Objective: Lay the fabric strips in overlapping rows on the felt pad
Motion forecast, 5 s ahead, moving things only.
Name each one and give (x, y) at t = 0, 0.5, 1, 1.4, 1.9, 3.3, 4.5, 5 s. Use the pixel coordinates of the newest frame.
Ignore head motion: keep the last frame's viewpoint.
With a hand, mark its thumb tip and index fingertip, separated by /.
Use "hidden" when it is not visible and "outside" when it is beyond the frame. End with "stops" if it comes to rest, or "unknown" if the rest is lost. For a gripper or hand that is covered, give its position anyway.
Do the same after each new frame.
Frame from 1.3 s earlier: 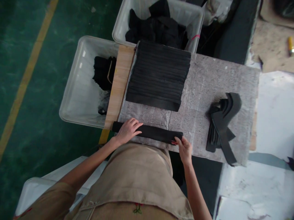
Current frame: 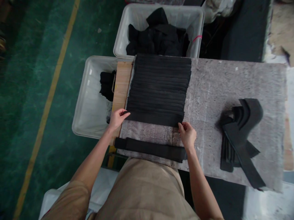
black fabric strip: hidden hidden hidden hidden (148, 146) (154, 123) stops
left hand: (130, 113)/(127, 114) (128, 113)/(126, 115) (129, 113)/(125, 114) (127, 113)/(123, 114) (138, 145)/(137, 138) (130, 118)/(125, 120) (129, 117)/(124, 117) (140, 145)/(139, 139)
right hand: (180, 123)/(180, 126) (180, 123)/(181, 125) (180, 123)/(182, 125) (181, 126)/(183, 125) (159, 147)/(160, 146) (180, 124)/(182, 129) (183, 128)/(185, 127) (159, 152)/(160, 148)

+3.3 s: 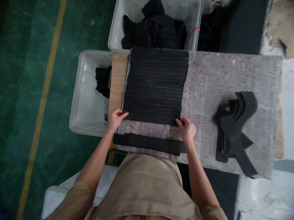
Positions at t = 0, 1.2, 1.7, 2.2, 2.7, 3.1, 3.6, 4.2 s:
black fabric strip: hidden hidden (147, 142) (149, 142) (151, 125) (151, 123) stops
left hand: (128, 113)/(123, 116) (126, 113)/(121, 113) (138, 140)/(137, 134) (135, 136)/(131, 135) (128, 120)/(126, 118) (126, 117)/(122, 118) stops
right hand: (177, 118)/(179, 123) (180, 122)/(182, 121) (157, 146)/(158, 142) (166, 144)/(167, 144) (176, 126)/(177, 131) (176, 124)/(179, 129) (177, 124)/(179, 128) (177, 124)/(180, 126)

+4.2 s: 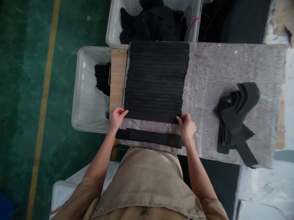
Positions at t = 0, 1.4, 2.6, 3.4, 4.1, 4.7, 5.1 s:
black fabric strip: hidden (151, 137) (152, 121) stops
black fabric strip: hidden hidden hidden hidden (146, 137) (148, 141) (147, 144)
left hand: (127, 111)/(124, 112) (143, 137)/(141, 134) (127, 115)/(124, 117) (126, 115)/(123, 115) (132, 137)/(130, 131) (131, 140)/(130, 139) (128, 143)/(128, 145)
right hand: (178, 117)/(182, 119) (159, 139)/(161, 139) (178, 123)/(180, 127) (179, 122)/(184, 122) (160, 143)/(160, 139) (170, 151)/(166, 149) (162, 150)/(167, 146)

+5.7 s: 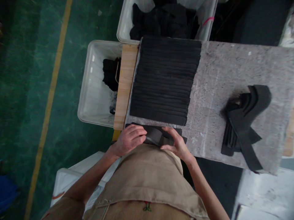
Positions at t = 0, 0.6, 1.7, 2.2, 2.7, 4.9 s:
black fabric strip: (155, 135) (170, 129) (158, 120) (159, 120) (158, 120) hidden
left hand: (142, 138)/(145, 140) (157, 136)/(156, 137) (133, 114)/(130, 115) (134, 113)/(129, 114) (133, 113)/(129, 113) (129, 123)/(128, 123)
right hand: (161, 148)/(163, 131) (187, 124)/(184, 121) (184, 123)/(184, 127) (184, 123)/(185, 127) (185, 124)/(186, 126) (176, 129)/(175, 130)

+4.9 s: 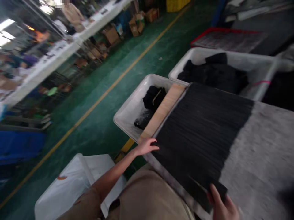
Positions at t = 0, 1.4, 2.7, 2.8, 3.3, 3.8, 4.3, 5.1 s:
black fabric strip: (184, 168) (186, 165) (190, 166) (190, 166) (190, 166) hidden hidden hidden
black fabric strip: hidden (179, 175) (209, 215) outside (212, 191) (184, 168) (181, 167) (179, 164)
left hand: (160, 148)/(158, 147) (160, 143)/(157, 143) (158, 140)/(155, 140) (158, 141)/(155, 141) (180, 185)/(179, 185) (159, 150)/(154, 152) (156, 146)/(153, 146) (156, 146)/(153, 146)
right hand: (210, 183)/(207, 183) (216, 187)/(217, 192) outside outside (219, 216)/(213, 197) (213, 192)/(211, 194) (211, 189)/(211, 198) (210, 188)/(213, 192)

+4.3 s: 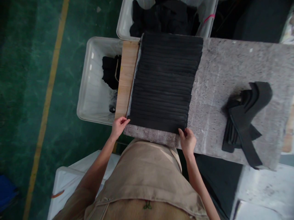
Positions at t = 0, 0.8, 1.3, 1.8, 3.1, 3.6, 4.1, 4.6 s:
black fabric strip: (243, 131) (243, 131) (243, 131) (249, 131) (163, 141) (155, 132) (156, 129) (156, 128)
left hand: (130, 120)/(127, 122) (130, 120)/(127, 122) (132, 123)/(128, 122) (127, 126)/(124, 132) (143, 149)/(138, 147) (131, 131)/(129, 129) (129, 127)/(126, 127) (129, 126)/(126, 127)
right hand: (181, 129)/(182, 134) (181, 128)/(183, 130) (187, 131)/(189, 132) (253, 137)/(260, 132) (191, 148)/(188, 148) (184, 141)/(184, 144) (184, 138)/(183, 141) (183, 137)/(183, 140)

